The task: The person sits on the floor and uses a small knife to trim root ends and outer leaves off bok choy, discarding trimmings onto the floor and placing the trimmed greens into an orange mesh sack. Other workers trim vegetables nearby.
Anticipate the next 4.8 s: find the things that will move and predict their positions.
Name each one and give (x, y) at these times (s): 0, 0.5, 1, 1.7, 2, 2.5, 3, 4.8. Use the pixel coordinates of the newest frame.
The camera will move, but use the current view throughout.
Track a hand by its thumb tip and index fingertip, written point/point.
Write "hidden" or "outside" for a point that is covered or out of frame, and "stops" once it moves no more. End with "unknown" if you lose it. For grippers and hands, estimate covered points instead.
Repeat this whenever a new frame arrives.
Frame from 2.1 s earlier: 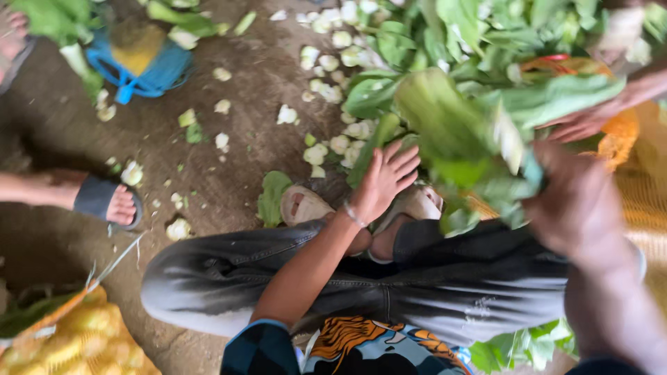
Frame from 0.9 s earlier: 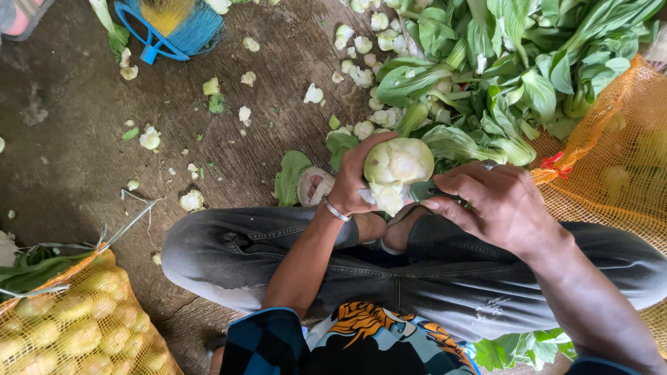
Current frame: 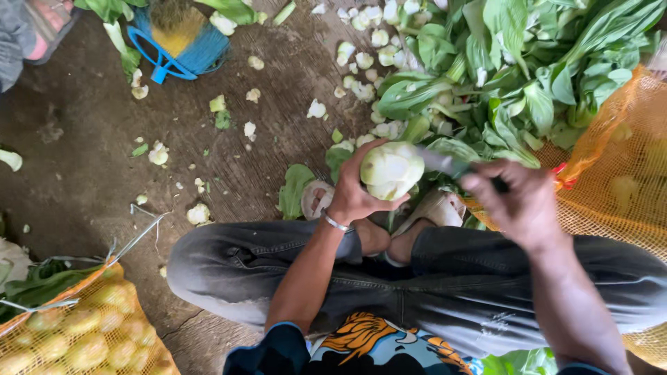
small knife with teal handle: (456, 168) (417, 201) (423, 207) (476, 139) (439, 163) (452, 186) (441, 167) hidden
bok choy head: (393, 170) (394, 174) (398, 184) (415, 197) (393, 192) (255, 183) outside hidden
left hand: (408, 198)/(388, 141) (404, 210)/(389, 148) (406, 217)/(392, 157) (409, 235)/(405, 174) (377, 169)/(372, 143) (251, 154)/(205, 168) outside (371, 146)/(358, 121)
right hand: (470, 181)/(478, 173) (431, 217)/(441, 196) (435, 222)/(447, 204) (485, 153)/(501, 147) (448, 174)/(449, 169) (451, 160)/(442, 168) (441, 151)/(436, 162) (457, 179)/(498, 165)

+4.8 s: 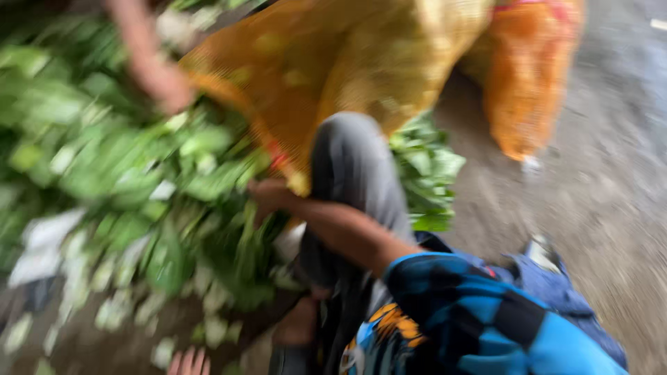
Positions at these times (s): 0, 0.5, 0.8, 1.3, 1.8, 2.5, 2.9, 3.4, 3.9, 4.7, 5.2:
small knife with teal handle: hidden (171, 343) (187, 325) (168, 300) (214, 355) (170, 271) (211, 294) (209, 274) (206, 280) (202, 290) (203, 328)
bok choy head: hidden (207, 348) (215, 365) (228, 359) (206, 350) (245, 360) (209, 349) (259, 313) (234, 316) (229, 338) (212, 338)
left hand: (194, 331)/(168, 335) (237, 328)/(175, 336) (230, 342)/(170, 360) (225, 364)/(185, 338) (237, 340)/(170, 364) (269, 348)/(209, 364) (240, 331)/(168, 364) (187, 357)/(180, 324) (256, 338)/(202, 330) (241, 340)/(189, 315) (235, 319)/(169, 340)
right hand: (250, 236)/(246, 190) (208, 365)/(150, 335) (195, 343)/(176, 316) (175, 321)/(172, 287) (220, 366)/(207, 331) (184, 282)/(176, 269) (222, 324)/(197, 300) (210, 284)/(207, 288) (229, 294)/(203, 284) (205, 302)/(192, 300) (216, 350)/(180, 328)

